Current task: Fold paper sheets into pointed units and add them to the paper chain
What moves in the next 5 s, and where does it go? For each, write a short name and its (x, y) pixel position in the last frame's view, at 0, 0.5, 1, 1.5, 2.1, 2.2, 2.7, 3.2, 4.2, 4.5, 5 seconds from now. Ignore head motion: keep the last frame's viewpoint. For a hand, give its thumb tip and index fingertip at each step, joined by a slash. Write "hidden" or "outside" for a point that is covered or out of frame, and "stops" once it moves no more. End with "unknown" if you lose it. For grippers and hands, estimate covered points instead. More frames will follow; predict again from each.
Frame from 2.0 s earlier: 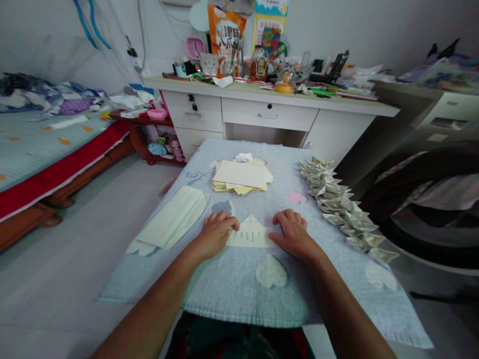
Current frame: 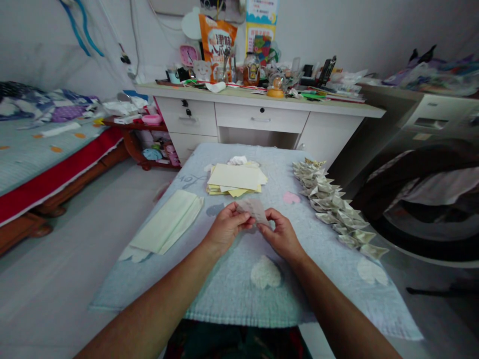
folded cream paper sheet: (253, 212) (249, 226) (247, 231) (246, 228) stops
left hand: (252, 215)/(248, 209) (233, 235)/(241, 231) (230, 240)/(234, 240) (232, 237)/(231, 239) (228, 233)/(226, 237) (227, 231)/(226, 235) (226, 232)/(223, 236) (225, 232)/(224, 231) (225, 232)/(222, 236) (225, 232)/(224, 230) (235, 241)/(242, 237)
right hand: (260, 225)/(261, 224) (269, 232)/(261, 228) (270, 238)/(262, 236) (265, 233)/(264, 235) (264, 229)/(264, 233) (264, 229)/(264, 232) (265, 231)/(267, 234) (265, 229)/(267, 233) (264, 230)/(267, 234) (264, 229)/(266, 233) (264, 229)/(258, 230)

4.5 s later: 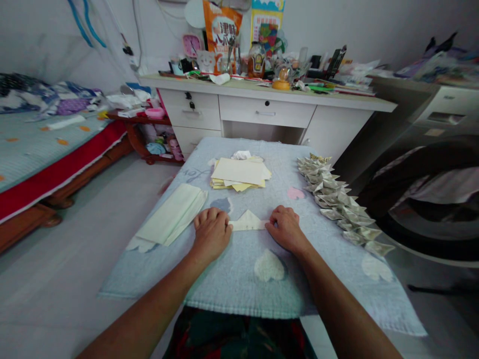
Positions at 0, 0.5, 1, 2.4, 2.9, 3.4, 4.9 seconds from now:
folded cream paper sheet: (248, 221) (250, 221) (247, 220) (243, 223) (244, 214) (252, 209) (250, 215)
left hand: (230, 226)/(228, 224) (239, 235)/(246, 231) (239, 246)/(243, 231) (228, 246)/(231, 237) (240, 242)/(243, 235) (257, 227)/(250, 195) (250, 212)/(251, 204)
right hand: (268, 224)/(270, 228) (268, 224)/(262, 224) (246, 225)/(255, 224) (251, 235)/(250, 224) (254, 216)/(251, 219) (258, 215)/(259, 214) (261, 217)/(255, 202)

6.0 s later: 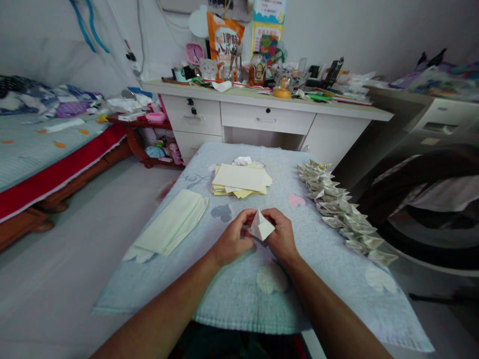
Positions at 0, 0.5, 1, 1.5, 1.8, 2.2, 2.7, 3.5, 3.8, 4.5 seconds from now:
folded cream paper sheet: (260, 226) (256, 236) (257, 235) (258, 234) (262, 234) (259, 231) (257, 231) (253, 229) (252, 229) (258, 221)
left hand: (252, 241)/(260, 215) (253, 218)/(254, 219) (251, 218)/(249, 222) (252, 219)/(249, 223) (254, 220)/(252, 225) (250, 219)/(248, 223) (249, 220)/(246, 223) (253, 222)/(249, 223) (251, 221)/(249, 223) (250, 230)/(255, 227)
right hand: (260, 225)/(258, 219) (254, 226)/(252, 223) (257, 227)/(250, 227) (254, 228)/(252, 228) (256, 227)/(255, 228) (262, 222)/(256, 225) (260, 221)/(252, 224) (258, 219)/(259, 224) (258, 219)/(259, 225) (260, 216)/(263, 222)

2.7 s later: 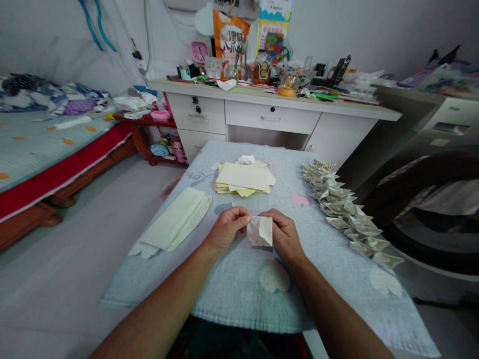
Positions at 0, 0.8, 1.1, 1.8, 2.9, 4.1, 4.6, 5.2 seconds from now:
folded cream paper sheet: (260, 230) (257, 228) (256, 228) (262, 220) (261, 218) (249, 220) (254, 220) (258, 222)
left hand: (253, 218)/(249, 222) (256, 221)/(253, 222) (254, 220)/(252, 222) (254, 229)/(259, 226) (254, 230)/(256, 228) (252, 222)/(247, 201) (253, 220)/(252, 208) (250, 224)/(253, 216)
right hand: (264, 221)/(256, 223) (262, 218)/(262, 223) (262, 218)/(262, 224) (264, 215)/(266, 221) (255, 230)/(261, 214) (263, 226)/(262, 206) (263, 225)/(263, 219) (262, 223)/(255, 220)

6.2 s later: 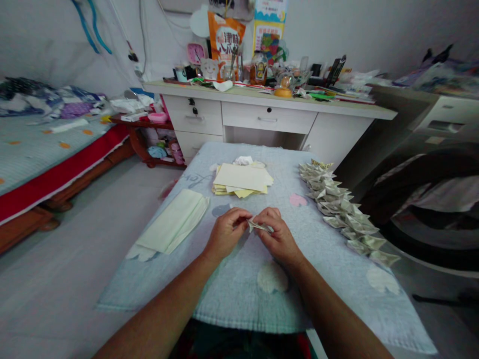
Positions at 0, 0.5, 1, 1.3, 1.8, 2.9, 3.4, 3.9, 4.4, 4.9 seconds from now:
folded cream paper sheet: (257, 225) (260, 223) (255, 229) (252, 233) (251, 233) stops
right hand: (257, 229)/(250, 225) (259, 226)/(258, 217) (259, 228)/(262, 218) (256, 228)/(257, 225) (258, 226)/(258, 228) (257, 221)/(258, 223) (253, 227)/(259, 224) (251, 231)/(258, 228) (250, 230)/(257, 227) (251, 228)/(257, 232)

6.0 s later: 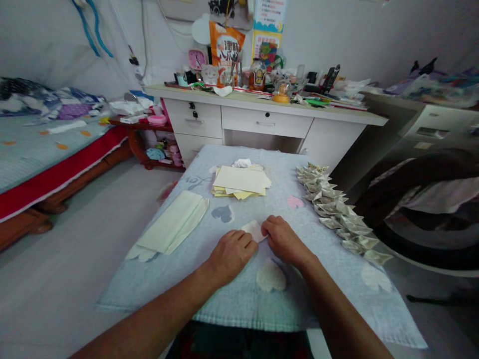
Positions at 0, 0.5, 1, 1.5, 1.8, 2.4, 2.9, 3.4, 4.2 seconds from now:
left hand: (251, 247)/(250, 249) (253, 253)/(255, 252) (254, 243)/(255, 240) (253, 245)/(259, 234) (252, 245)/(260, 230) (252, 246)/(260, 233) (251, 245)/(243, 226) (252, 247)/(247, 232) (252, 248)/(247, 240)
right hand: (274, 235)/(264, 237) (259, 235)/(252, 231) (259, 237)/(255, 222) (260, 226)/(260, 220) (260, 229)/(263, 217) (270, 237)/(270, 216) (247, 228)/(253, 217) (252, 225)/(256, 212) (259, 220)/(261, 208)

